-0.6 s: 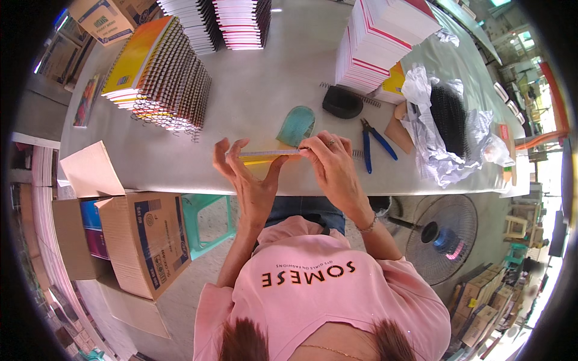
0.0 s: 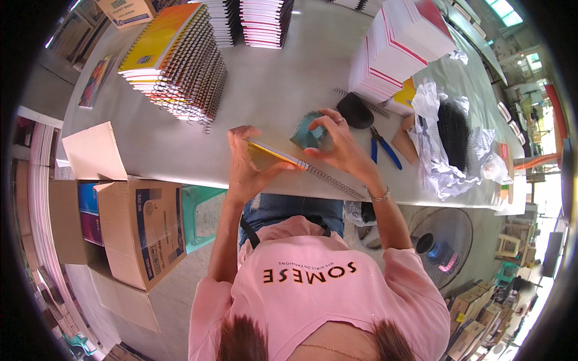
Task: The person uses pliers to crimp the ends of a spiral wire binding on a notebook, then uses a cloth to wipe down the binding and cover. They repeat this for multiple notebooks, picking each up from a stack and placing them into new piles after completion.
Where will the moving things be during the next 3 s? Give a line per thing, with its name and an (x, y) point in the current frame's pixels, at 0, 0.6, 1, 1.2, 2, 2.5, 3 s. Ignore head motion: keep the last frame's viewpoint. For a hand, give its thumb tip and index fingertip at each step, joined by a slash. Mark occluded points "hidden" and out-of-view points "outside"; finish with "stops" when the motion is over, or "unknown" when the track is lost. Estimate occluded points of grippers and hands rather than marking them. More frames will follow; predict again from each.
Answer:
yellow-orange notebook: (278, 155) (276, 156) (281, 155) (281, 153) (281, 155) (269, 151) (297, 147)
black spiral wire coil: (332, 180) (313, 176) (330, 182) (322, 173) (305, 169) (268, 149) (298, 138)
teal rubber pad: (308, 130) (313, 145) (325, 146) (314, 147) (301, 145) (292, 167) (307, 125)
left hand: (291, 167)/(257, 133) (293, 168)/(259, 134) (298, 169)/(258, 123) (297, 169)/(256, 120) (293, 169)/(260, 120) (297, 176)/(264, 123) (295, 148)/(271, 132)
right hand: (309, 149)/(313, 124) (314, 167)/(317, 142) (332, 173)/(319, 143) (320, 173)/(310, 151) (308, 174)/(299, 153) (301, 180)/(293, 155) (365, 144)/(382, 131)

